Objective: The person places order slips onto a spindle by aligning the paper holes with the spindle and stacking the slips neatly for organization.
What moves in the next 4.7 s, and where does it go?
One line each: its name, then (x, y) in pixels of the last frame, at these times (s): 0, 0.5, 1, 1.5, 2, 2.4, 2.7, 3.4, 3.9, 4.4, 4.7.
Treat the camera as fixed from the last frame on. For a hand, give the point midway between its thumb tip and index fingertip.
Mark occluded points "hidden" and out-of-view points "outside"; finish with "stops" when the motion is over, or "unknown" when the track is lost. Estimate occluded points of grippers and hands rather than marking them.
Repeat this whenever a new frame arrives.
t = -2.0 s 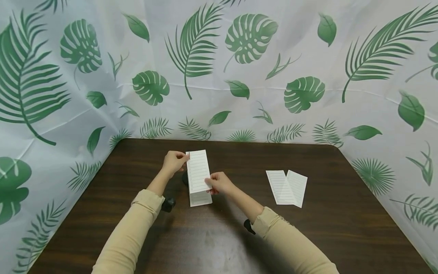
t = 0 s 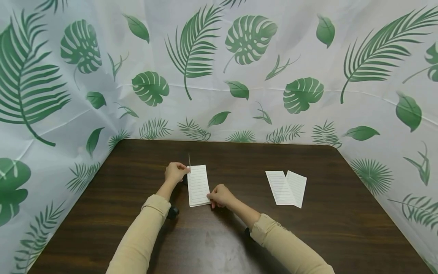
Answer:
right hand: (216, 200) (218, 202) (219, 202) (218, 202) (219, 201) (221, 200) (227, 199) (247, 192) (262, 187) (279, 182) (285, 187)

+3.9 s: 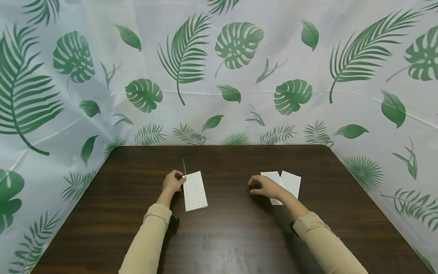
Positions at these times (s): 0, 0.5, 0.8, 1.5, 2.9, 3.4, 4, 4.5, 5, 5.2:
white lined order slip: (274, 185) (274, 185) (274, 185) (276, 189) (270, 182) (270, 178) (266, 172) (261, 173) (253, 173) (250, 171)
right hand: (257, 188) (273, 182) (279, 186) (278, 186) (279, 177) (283, 171) (275, 184) (273, 186) (266, 184) (263, 183)

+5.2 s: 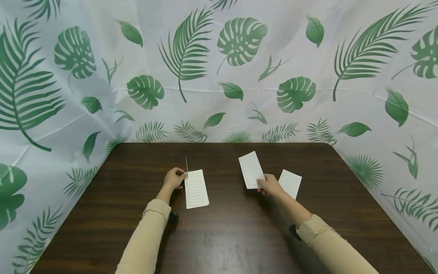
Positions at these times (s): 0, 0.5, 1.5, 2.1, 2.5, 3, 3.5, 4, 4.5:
white lined order slip: (252, 170) (243, 169) (229, 167) (220, 169) (212, 173) (207, 173) (201, 165) (196, 163) (195, 164)
left hand: (193, 173) (191, 172) (187, 169) (192, 171) (205, 169) (205, 165) (198, 154) (191, 147) (193, 151)
right hand: (264, 181) (256, 180) (242, 178) (233, 180) (227, 184) (223, 186) (216, 181) (211, 177) (209, 178)

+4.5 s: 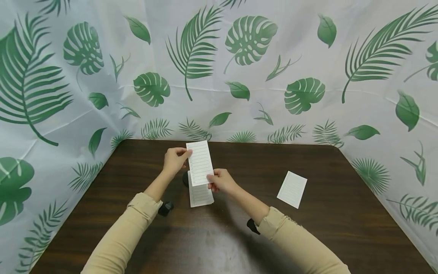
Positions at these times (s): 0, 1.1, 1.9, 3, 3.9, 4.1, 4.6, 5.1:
white lined order slip: (200, 163) (199, 165) (197, 165) (197, 172) (198, 176) (199, 178) (199, 183) (200, 186)
left hand: (198, 151) (198, 153) (195, 152) (195, 158) (196, 162) (196, 164) (196, 169) (197, 172)
right hand: (214, 178) (213, 180) (211, 181) (213, 187) (217, 190) (218, 192) (218, 196) (219, 199)

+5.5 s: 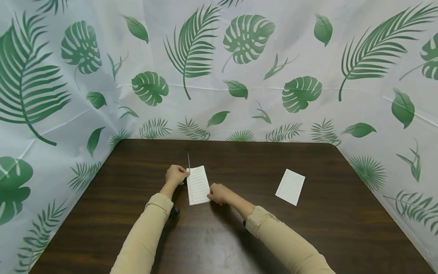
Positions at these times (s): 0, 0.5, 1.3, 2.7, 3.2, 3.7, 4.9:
right hand: (217, 198) (217, 197) (219, 189) (258, 175) (280, 173) (296, 182) (296, 170)

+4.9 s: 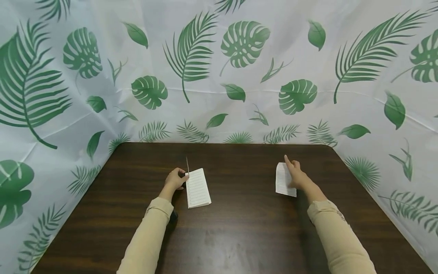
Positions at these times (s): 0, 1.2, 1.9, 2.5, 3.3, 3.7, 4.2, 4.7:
white lined order slip: (285, 180) (270, 170) (264, 170) (257, 167) (244, 163) (234, 163) (220, 167) (212, 165)
left hand: (195, 174) (194, 174) (195, 172) (188, 170) (189, 164) (191, 167) (205, 163) (209, 157)
right hand: (294, 170) (285, 176) (280, 178) (271, 173) (259, 167) (249, 168) (236, 172) (229, 176)

